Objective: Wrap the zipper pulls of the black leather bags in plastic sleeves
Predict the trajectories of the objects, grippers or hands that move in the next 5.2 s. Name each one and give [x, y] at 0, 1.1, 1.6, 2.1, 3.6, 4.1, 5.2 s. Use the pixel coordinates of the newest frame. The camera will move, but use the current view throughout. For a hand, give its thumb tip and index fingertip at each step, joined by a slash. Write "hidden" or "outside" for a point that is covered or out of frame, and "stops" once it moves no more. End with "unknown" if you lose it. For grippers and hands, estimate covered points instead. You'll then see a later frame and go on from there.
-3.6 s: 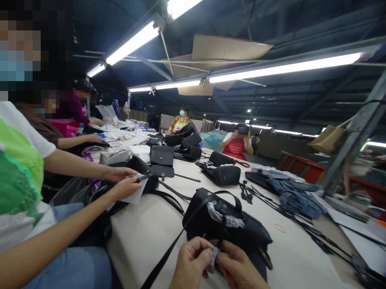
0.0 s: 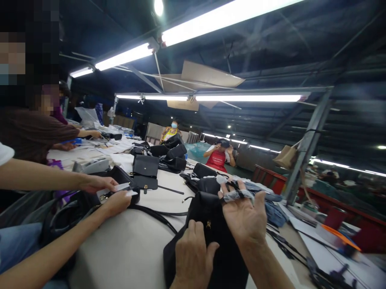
black leather backpack: [210, 239] [217, 228] [215, 229] [215, 226] [217, 231] stops
left hand: [208, 243]/[204, 232] [210, 223]/[211, 230] [212, 225]/[213, 231] [210, 225]/[212, 231] [205, 230]/[200, 234] [206, 232]/[196, 242] [205, 233]/[197, 238]
right hand: [263, 187]/[241, 178] outside/[256, 267] unknown

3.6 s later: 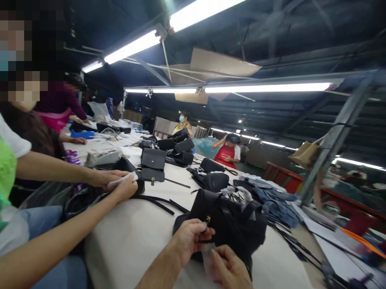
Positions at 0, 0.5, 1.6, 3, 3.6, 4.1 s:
small clear plastic sleeve: hidden [206, 240] [204, 233] [203, 231] [204, 226] hidden
left hand: [209, 226]/[204, 229] [211, 228]/[200, 236] [210, 228]/[201, 233] [208, 230]/[203, 233] [203, 223]/[203, 226] [203, 226]/[209, 232]

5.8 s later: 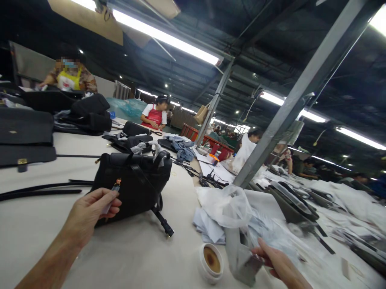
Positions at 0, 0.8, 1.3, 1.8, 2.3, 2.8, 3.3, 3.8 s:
small clear plastic sleeve: [113, 195] [109, 196] [109, 199] [111, 198] [111, 200] [108, 204] [107, 205] hidden
left hand: [123, 193]/[116, 198] [114, 193]/[111, 205] [111, 199]/[110, 210] [111, 200]/[112, 210] [109, 200]/[117, 191] [110, 203]/[110, 190] [101, 207]/[101, 208] [109, 206]/[102, 209]

